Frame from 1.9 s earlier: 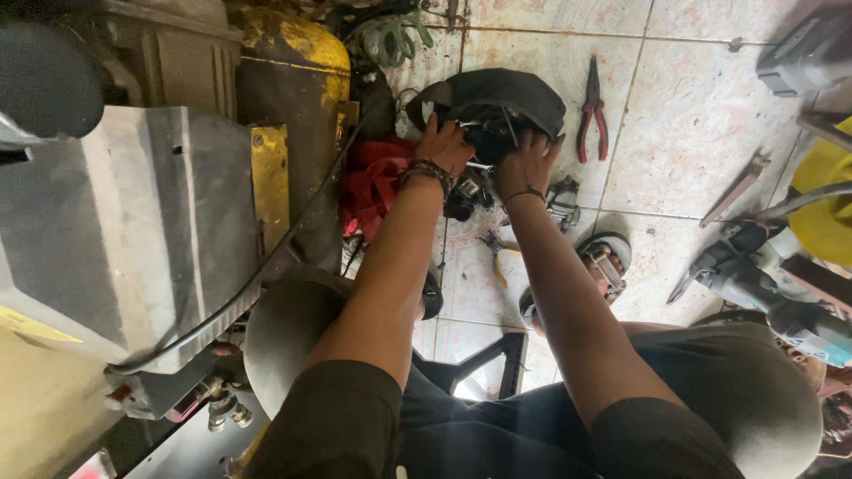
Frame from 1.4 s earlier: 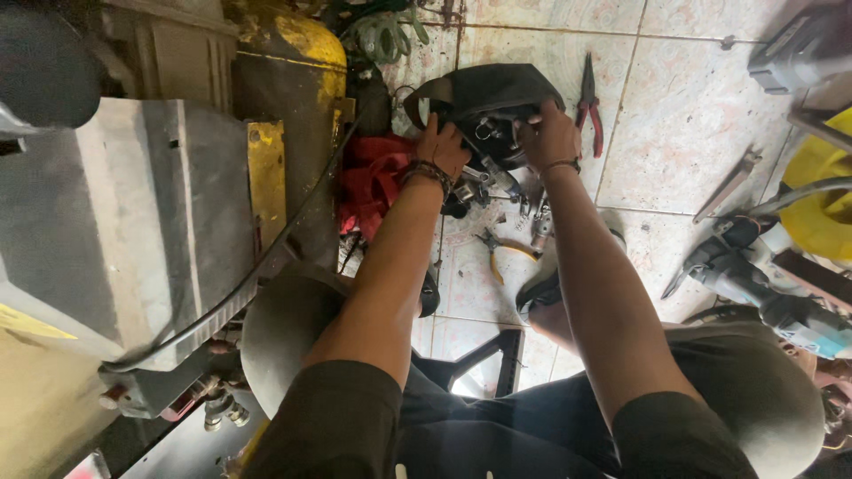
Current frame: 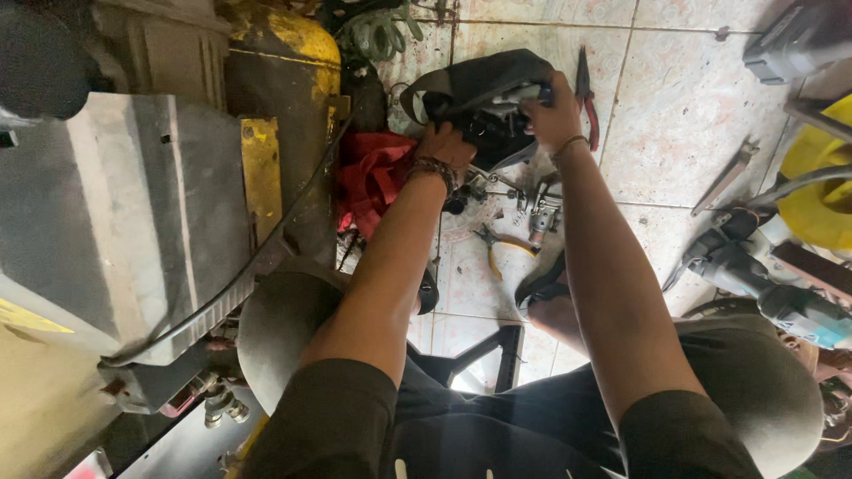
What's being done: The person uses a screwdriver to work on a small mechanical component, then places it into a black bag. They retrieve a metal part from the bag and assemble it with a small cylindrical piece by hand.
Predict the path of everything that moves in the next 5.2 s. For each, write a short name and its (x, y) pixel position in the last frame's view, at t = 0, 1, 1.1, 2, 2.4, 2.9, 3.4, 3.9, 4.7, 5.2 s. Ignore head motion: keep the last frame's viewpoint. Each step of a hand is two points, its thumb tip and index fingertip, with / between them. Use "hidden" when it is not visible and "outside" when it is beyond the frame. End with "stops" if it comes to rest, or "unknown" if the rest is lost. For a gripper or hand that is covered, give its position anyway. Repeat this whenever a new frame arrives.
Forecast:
left hand: (461, 173)/(474, 167) (487, 177)/(479, 183) (493, 183)/(484, 187) (514, 163)/(493, 174) (504, 170)/(491, 169) (494, 185)/(486, 177) (488, 157)/(480, 163) (499, 131)/(484, 129) (448, 118)/(466, 70) (447, 147)/(442, 146)
right hand: (523, 106)/(530, 83) (505, 155)/(526, 141) (518, 143)/(526, 144) (516, 137)/(518, 121) (504, 158)/(511, 146) (522, 125)/(527, 121) (525, 127)/(527, 119) (489, 138)/(502, 107) (531, 93)/(527, 80) (532, 78)/(527, 74)

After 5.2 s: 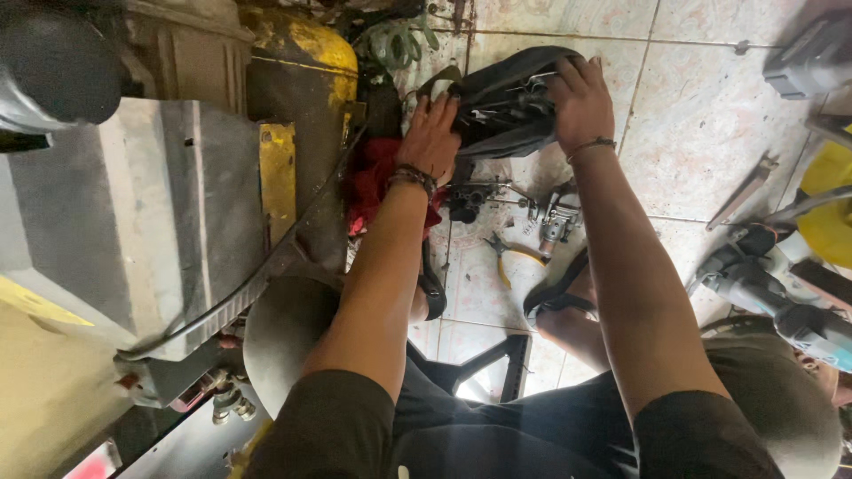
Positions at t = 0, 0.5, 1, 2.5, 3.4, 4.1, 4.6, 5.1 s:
silver carburetor body: (560, 213) (560, 213) (560, 213) (560, 213) (560, 213) (592, 212) (567, 231) (556, 202)
small metal cylinder: (547, 247) (547, 247) (547, 247) (547, 247) (547, 247) (547, 247) (547, 247) (558, 234)
left hand: (459, 150)/(453, 149) (476, 162)/(474, 155) (484, 161)/(472, 159) (449, 170)/(462, 173) (486, 154)/(481, 139) (492, 145)/(485, 137) (584, 235)/(569, 152) (527, 168)/(516, 145)
right hand: (546, 83)/(541, 79) (485, 160)/(490, 161) (518, 144)/(516, 144) (516, 159)/(517, 161) (571, 141)/(591, 155) (585, 171)/(614, 138) (537, 175)/(560, 172) (556, 244)/(572, 252)

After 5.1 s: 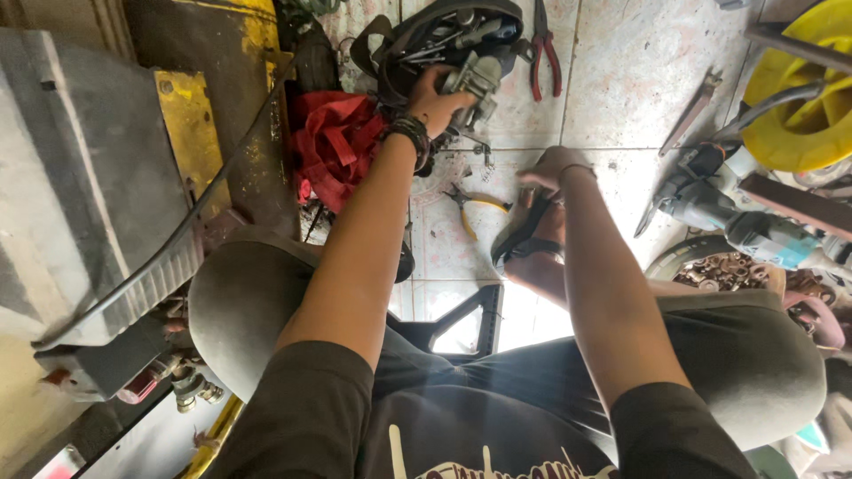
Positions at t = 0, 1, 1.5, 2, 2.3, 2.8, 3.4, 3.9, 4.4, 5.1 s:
silver carburetor body: (475, 88) (456, 95) (469, 92) (449, 103) (448, 106) (450, 106) (464, 104) (435, 44) (442, 27) outside
small metal cylinder: (518, 174) (537, 135) (518, 96) (474, 142) (465, 143) (459, 133) hidden hidden hidden hidden
left hand: (475, 104)/(462, 81) (452, 105)/(445, 89) (468, 102)/(456, 90) (451, 95)/(448, 101) (452, 98)/(432, 100) (452, 97)/(434, 112) (454, 78)/(416, 107) (440, 111)/(435, 85) (432, 135)/(432, 124) (420, 156)/(442, 131)
right hand: (515, 185)/(533, 192) (546, 140)/(526, 125) (528, 104)/(513, 85) (483, 142)/(479, 128) (470, 141)/(473, 137) (456, 133)/(469, 120) (446, 115)/(473, 91) (470, 54)/(454, 36) (477, 25)/outside (448, 117)/(453, 111)

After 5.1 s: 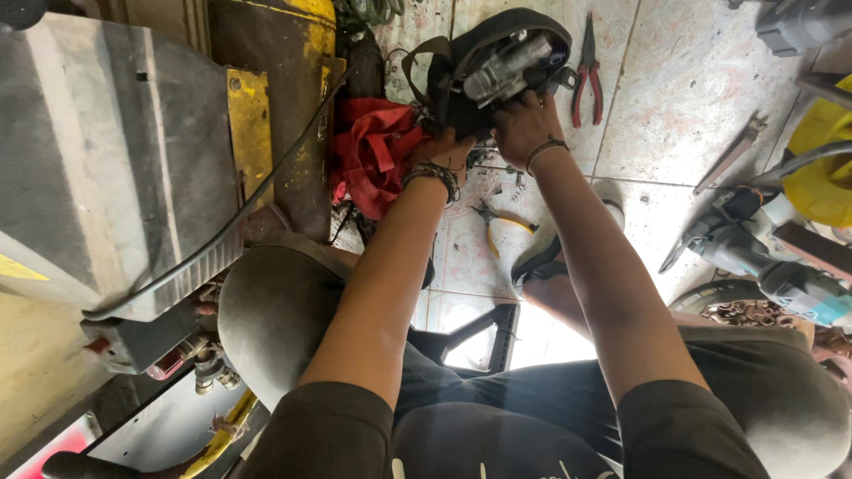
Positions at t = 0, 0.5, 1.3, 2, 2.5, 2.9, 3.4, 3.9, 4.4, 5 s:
black tool bag: (501, 72) (504, 68) (504, 61) (504, 70) (504, 53) (513, 53) (512, 39) (510, 54) stops
left hand: (457, 171)/(480, 149) (475, 164)/(491, 146) (484, 158)/(490, 131) (489, 143)/(477, 132) (478, 84)/(464, 61) (450, 85)/(458, 73) (454, 56)/(458, 27) (477, 177)/(471, 134) (470, 167)/(471, 159) (463, 194)/(471, 161)
right hand: (489, 137)/(494, 130) (507, 109)/(513, 108) (512, 104)/(510, 96) (512, 111)/(517, 111) (536, 87)/(550, 70) (538, 81)/(544, 67) (565, 58)/(553, 30) (505, 182)/(523, 161) (520, 182)/(530, 172) (522, 168)/(530, 163)

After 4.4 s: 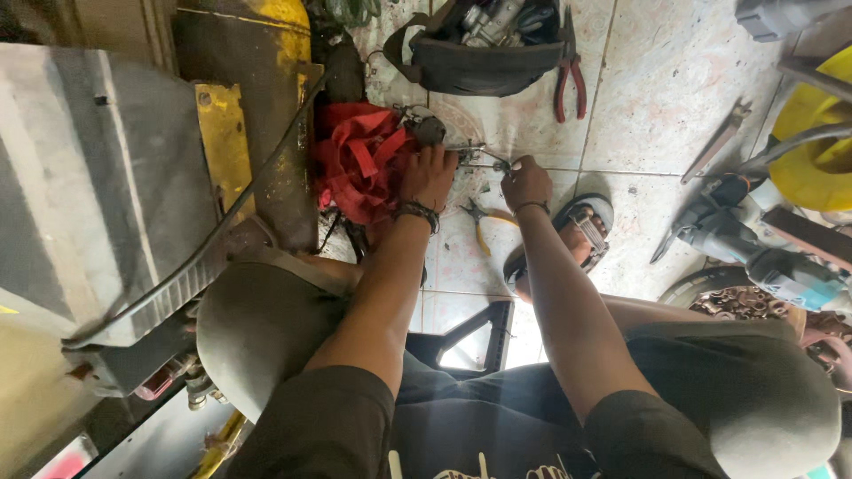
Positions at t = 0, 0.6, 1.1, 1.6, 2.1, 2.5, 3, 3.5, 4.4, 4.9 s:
dark carburetor body: hidden hidden (476, 156) (509, 127) (529, 125) (532, 119) (536, 120) (528, 127) stops
small carburetor slide with needle: hidden hidden hidden hidden hidden (473, 166) (473, 166) (473, 166) (472, 154) (467, 146)
left hand: (454, 167)/(454, 160) (449, 195)/(455, 162) (509, 176)/(466, 159) (514, 136)/(495, 120) (507, 148)/(515, 125) (460, 149)/(461, 147) (464, 172)/(469, 169) (466, 168)/(460, 169) (478, 142)/(476, 153) (474, 139)/(469, 145)
right hand: (506, 180)/(515, 169) (507, 166)/(514, 160) (498, 142)/(495, 148) (498, 128)/(524, 108) (502, 137)/(539, 119) (511, 129)/(542, 108) (517, 125)/(551, 102) (502, 150)/(509, 151) (480, 154)/(479, 152) (499, 188)/(523, 185)

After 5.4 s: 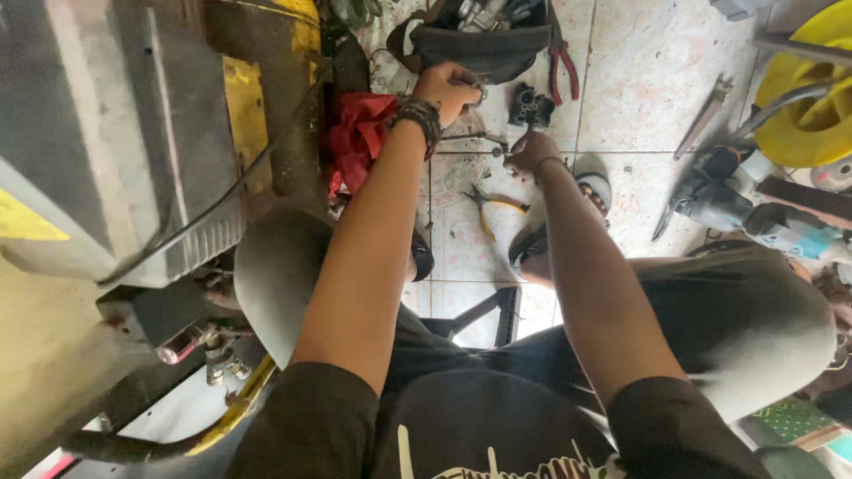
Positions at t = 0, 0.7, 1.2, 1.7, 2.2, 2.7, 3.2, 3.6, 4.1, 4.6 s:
small carburetor slide with needle: (479, 92) (518, 132) (508, 144) (507, 138) (506, 137) (498, 139) (489, 144) (489, 139) (445, 97) (455, 95)
left hand: (483, 97)/(481, 92) (519, 148)/(503, 145) (515, 163)/(501, 148) (490, 146)/(498, 129) (483, 138)/(512, 119) (485, 140)/(508, 123) (481, 134)/(492, 137) (487, 136)/(488, 127) (440, 87)/(433, 95) (447, 86)/(446, 87)
right hand: (507, 172)/(506, 165) (531, 138)/(528, 125) (530, 151)/(517, 149) (531, 140)/(526, 145) (532, 138)/(529, 143) (521, 139)/(519, 148) (513, 147)/(511, 158) (499, 153)/(511, 159) (527, 122)/(523, 109) (513, 132)/(510, 109)

